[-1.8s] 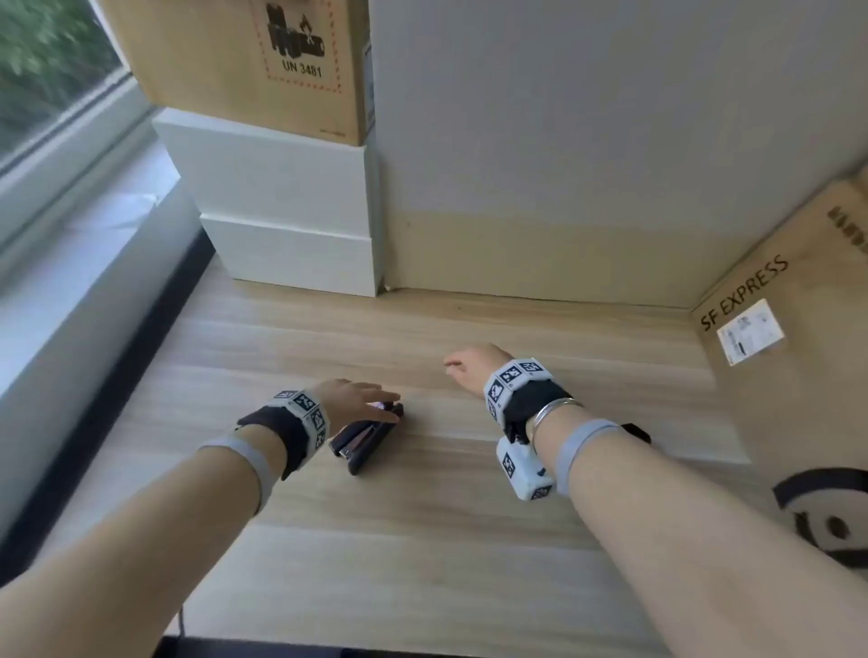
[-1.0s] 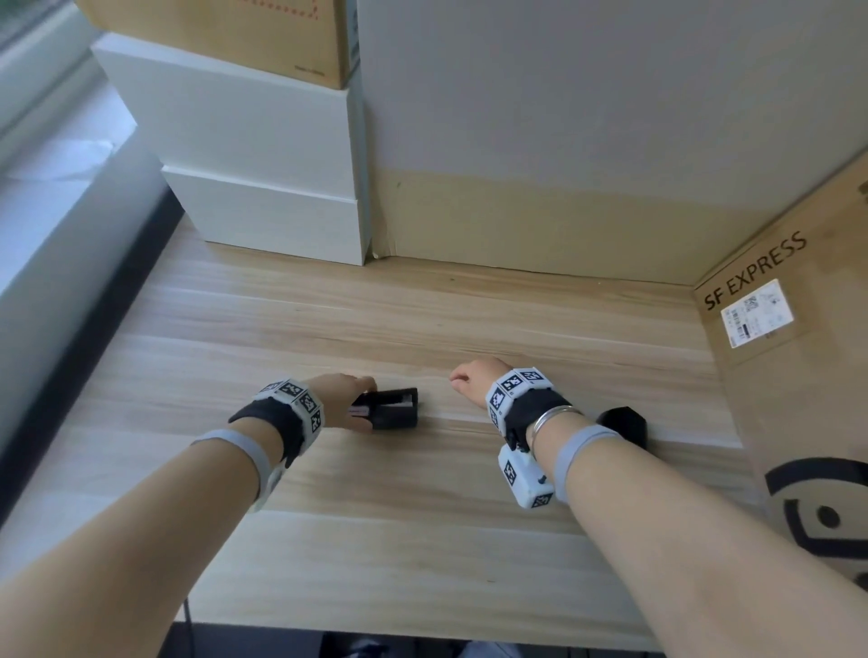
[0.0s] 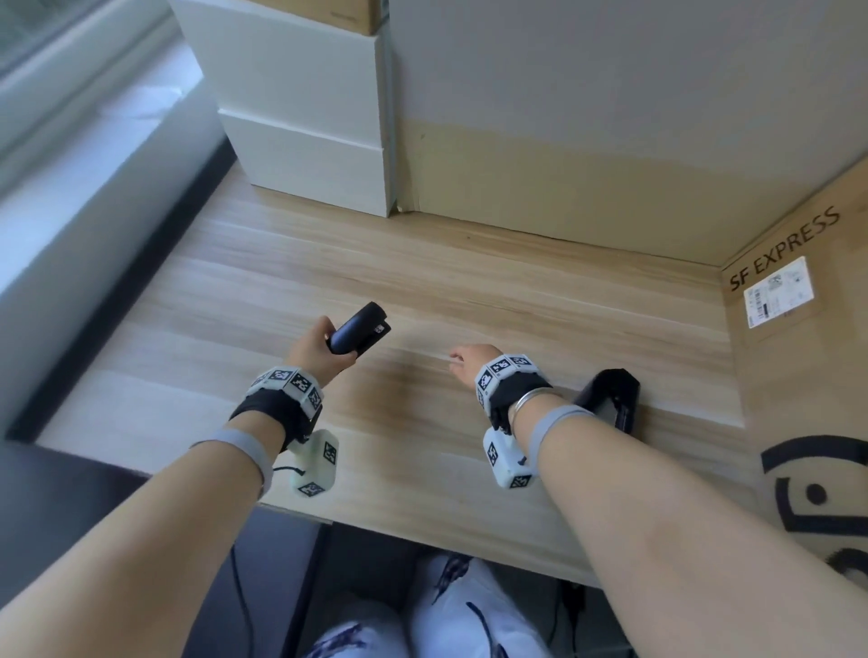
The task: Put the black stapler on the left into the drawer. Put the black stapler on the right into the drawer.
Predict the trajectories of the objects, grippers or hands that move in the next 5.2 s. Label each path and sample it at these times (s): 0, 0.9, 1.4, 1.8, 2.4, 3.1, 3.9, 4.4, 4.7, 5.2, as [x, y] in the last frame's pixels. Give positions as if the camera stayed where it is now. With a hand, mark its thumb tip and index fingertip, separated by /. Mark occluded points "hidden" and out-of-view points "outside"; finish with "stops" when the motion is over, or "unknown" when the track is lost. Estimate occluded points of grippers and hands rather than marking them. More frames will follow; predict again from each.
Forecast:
small black stapler: [357, 331] [80, 563] [143, 561] [158, 571] [162, 570] hidden hidden hidden hidden hidden
black stapler with grey top: [610, 402] [610, 402] [610, 402] [610, 402] [610, 402] [610, 402] [591, 397] [556, 390] [501, 403] [472, 425]
left hand: [351, 355]/[334, 344] [94, 586]/[70, 588] [149, 584]/[130, 588] [161, 602]/[140, 594] [164, 598]/[144, 588] [148, 469]/[155, 460] [396, 378]/[401, 377] [399, 372]/[405, 370] [424, 404]/[448, 347] [455, 412]/[477, 382]
right hand: [455, 360]/[453, 351] [290, 435]/[291, 394] [290, 437]/[291, 394] [293, 437]/[293, 395] [293, 439]/[295, 397] [333, 437]/[326, 413] [561, 410]/[606, 365] [543, 407]/[582, 343] [494, 420]/[506, 356] [468, 420]/[468, 368]

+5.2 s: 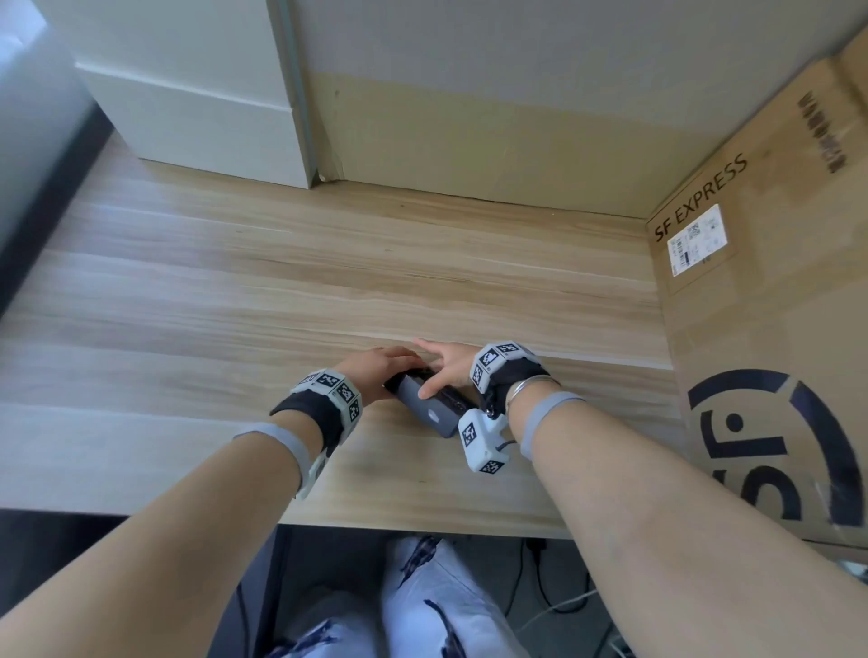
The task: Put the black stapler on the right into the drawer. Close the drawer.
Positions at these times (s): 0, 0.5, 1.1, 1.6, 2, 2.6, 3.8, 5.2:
black stapler with grey top: [426, 400] [367, 366] [143, 470] [84, 607] [155, 597] [176, 593] [174, 577] hidden
grey drawer with wooden front: [247, 597] [247, 597] [247, 597] [247, 597] [247, 597] [247, 597] [207, 578] [215, 496]
left hand: [406, 391]/[425, 358] [338, 387]/[341, 353] [124, 526]/[109, 496] outside/[54, 630] [156, 634]/[140, 629] [180, 629]/[160, 625] outside [177, 511]/[160, 515]
right hand: [420, 398]/[415, 343] [440, 336]/[435, 346] [343, 392]/[344, 368] [293, 428]/[300, 383] [294, 430]/[300, 384] [295, 430]/[301, 384] [294, 433]/[300, 387] [285, 438]/[296, 389]

